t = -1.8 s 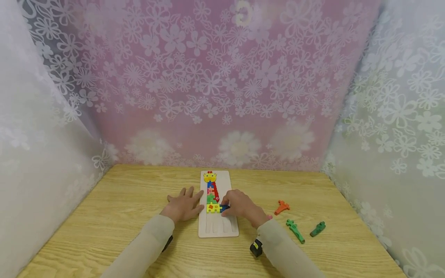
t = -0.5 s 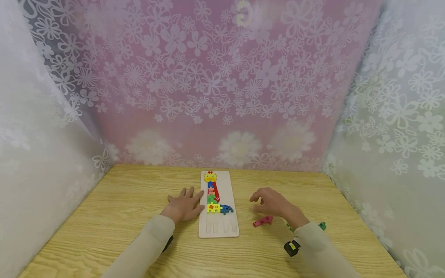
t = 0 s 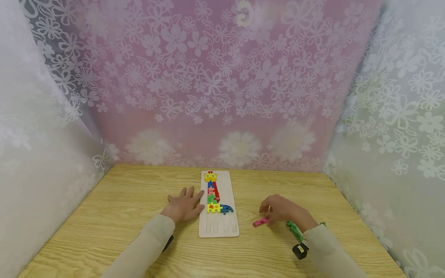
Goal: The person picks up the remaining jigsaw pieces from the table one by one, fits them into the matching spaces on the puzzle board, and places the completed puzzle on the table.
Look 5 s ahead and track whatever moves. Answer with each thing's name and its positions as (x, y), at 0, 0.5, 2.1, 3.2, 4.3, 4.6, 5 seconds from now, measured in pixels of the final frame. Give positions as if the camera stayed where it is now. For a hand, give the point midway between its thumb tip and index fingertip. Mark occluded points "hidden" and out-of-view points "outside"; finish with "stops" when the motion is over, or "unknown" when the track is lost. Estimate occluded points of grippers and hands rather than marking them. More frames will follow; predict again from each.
pink leg puzzle piece: (262, 222) (261, 221) (250, 220) (233, 217) (215, 220) (213, 221) (211, 222)
right hand: (267, 220) (263, 215) (251, 218) (234, 215) (218, 220) (216, 220) (213, 221)

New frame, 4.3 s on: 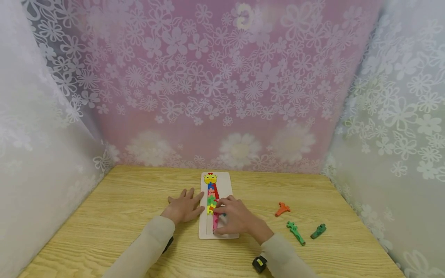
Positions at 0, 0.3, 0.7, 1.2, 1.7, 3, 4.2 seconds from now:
right hand: (218, 221) (216, 221) (213, 223) (211, 223) (211, 224) (213, 225) (227, 219)

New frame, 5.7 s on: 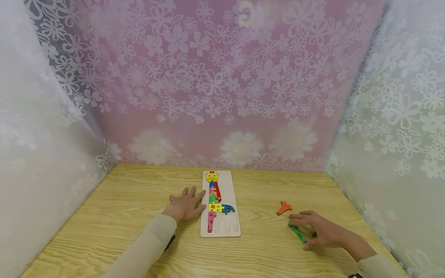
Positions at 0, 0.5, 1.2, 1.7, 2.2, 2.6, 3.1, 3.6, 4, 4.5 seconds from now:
light green leg puzzle piece: (298, 232) (295, 230) (271, 222) (258, 217) (245, 215) (238, 216) (230, 217) (223, 218) (221, 219) (218, 220)
right hand: (297, 232) (296, 230) (273, 221) (259, 216) (246, 215) (239, 217) (231, 218) (225, 219) (222, 220) (219, 222)

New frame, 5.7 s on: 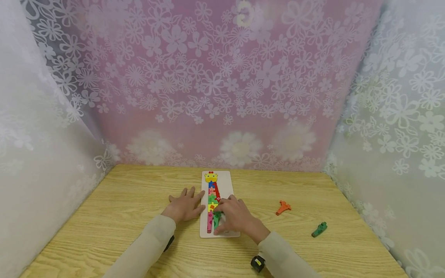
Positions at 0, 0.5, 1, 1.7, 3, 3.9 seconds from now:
orange leg puzzle piece: (283, 208) (283, 208) (283, 208) (283, 208) (277, 210) (264, 209)
right hand: (218, 222) (218, 223) (233, 217) (273, 210) (277, 214) (265, 210)

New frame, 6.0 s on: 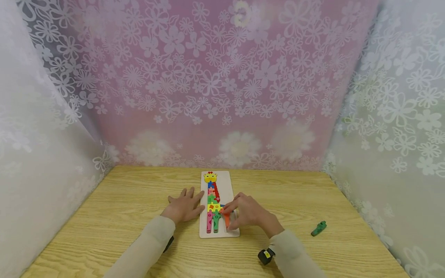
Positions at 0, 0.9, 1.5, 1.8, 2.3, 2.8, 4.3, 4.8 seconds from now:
right hand: (228, 220) (228, 222) (228, 222) (228, 223) (230, 220) (248, 214) (303, 221) (315, 227)

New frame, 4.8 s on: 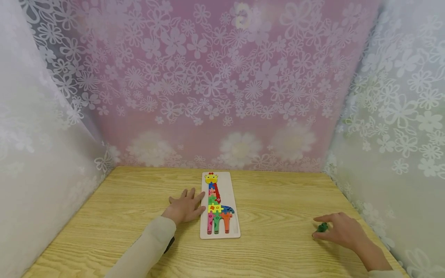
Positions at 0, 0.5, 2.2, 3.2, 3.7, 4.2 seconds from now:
dark green leg puzzle piece: (321, 229) (320, 229) (273, 213) (241, 217) (237, 222) (235, 223)
right hand: (316, 228) (316, 231) (276, 216) (245, 221) (239, 224) (238, 224)

